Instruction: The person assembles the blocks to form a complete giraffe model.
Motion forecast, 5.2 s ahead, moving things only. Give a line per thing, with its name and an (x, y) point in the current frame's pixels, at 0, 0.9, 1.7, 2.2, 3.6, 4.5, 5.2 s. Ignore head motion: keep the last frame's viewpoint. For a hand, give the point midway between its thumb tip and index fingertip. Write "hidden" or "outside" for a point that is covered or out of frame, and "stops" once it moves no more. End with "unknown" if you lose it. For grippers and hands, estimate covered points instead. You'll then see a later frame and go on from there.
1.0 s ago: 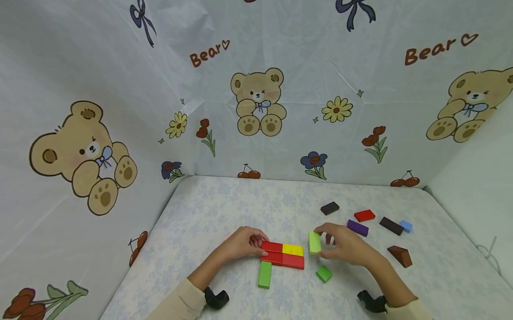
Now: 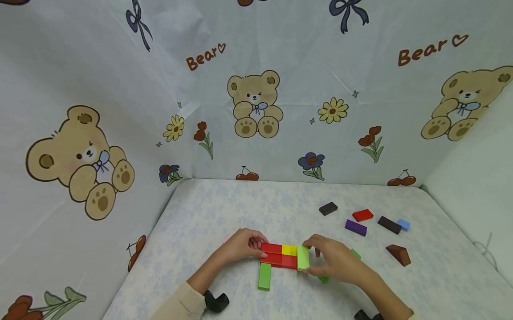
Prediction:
light green rectangular block: (303, 258) (302, 283) (296, 283) (297, 279) (294, 280) stops
right hand: (306, 262) (310, 290) (308, 292) (307, 289) (306, 287) (330, 279) (329, 281)

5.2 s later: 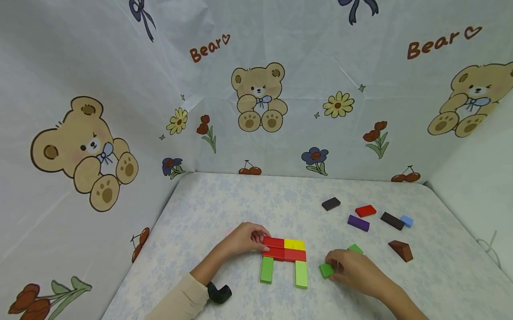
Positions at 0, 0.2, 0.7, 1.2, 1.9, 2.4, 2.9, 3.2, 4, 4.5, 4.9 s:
small green square block: (326, 270) (326, 269) (319, 263) (300, 272) (275, 293) (274, 297) (269, 295) (265, 289) stops
right hand: (332, 276) (331, 275) (325, 270) (304, 279) (280, 300) (278, 303) (278, 305) (274, 302) (272, 300) (278, 291) (307, 263)

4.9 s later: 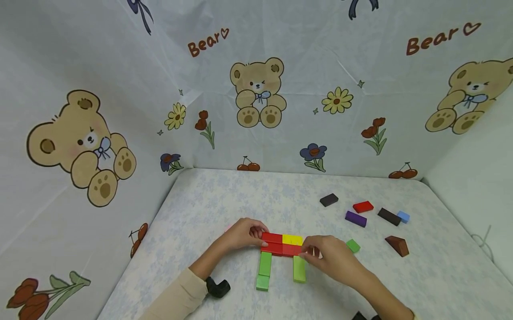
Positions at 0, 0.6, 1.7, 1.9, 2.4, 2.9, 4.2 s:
small green square block: (353, 245) (353, 245) (324, 266) (318, 277) (309, 295) (307, 296) (300, 287)
right hand: (306, 258) (353, 243) (328, 272) (322, 284) (311, 302) (316, 302) (310, 295)

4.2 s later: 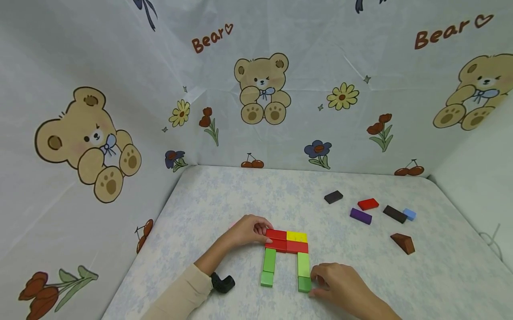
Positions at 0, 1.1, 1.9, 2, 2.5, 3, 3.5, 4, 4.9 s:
purple rectangular block: (361, 216) (361, 216) (361, 216) (361, 216) (360, 215) (358, 216) (358, 215) (356, 216) (326, 229)
right hand: (314, 293) (330, 262) (360, 223) (362, 221) (368, 220) (366, 220) (364, 219) (361, 219) (330, 231)

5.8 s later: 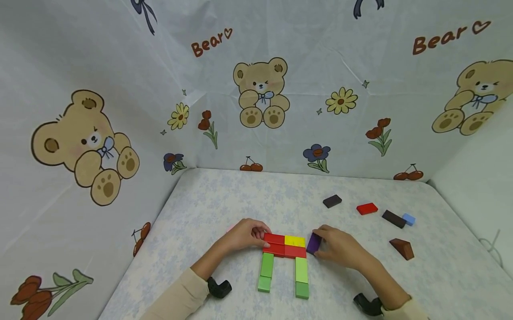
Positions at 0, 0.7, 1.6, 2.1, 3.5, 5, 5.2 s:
dark brown rectangular block: (332, 201) (332, 201) (332, 201) (332, 201) (325, 216) (321, 223) (320, 224)
right hand: (318, 247) (319, 247) (338, 215) (342, 203) (328, 220) stops

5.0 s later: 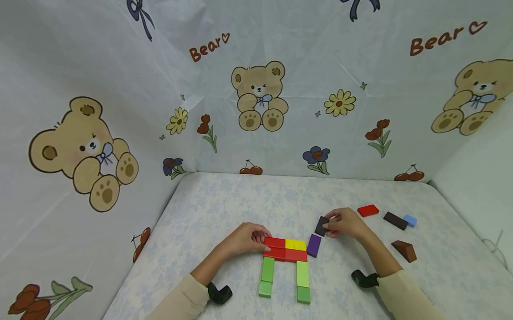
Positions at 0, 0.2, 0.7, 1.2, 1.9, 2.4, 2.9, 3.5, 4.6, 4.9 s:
red rectangular block: (368, 211) (368, 211) (368, 211) (368, 211) (368, 211) (368, 210) (369, 210) (366, 211) (340, 212) (335, 214)
right hand: (328, 224) (327, 225) (325, 224) (324, 226) (325, 223) (354, 202) (373, 209) (370, 213) (344, 215) (342, 213)

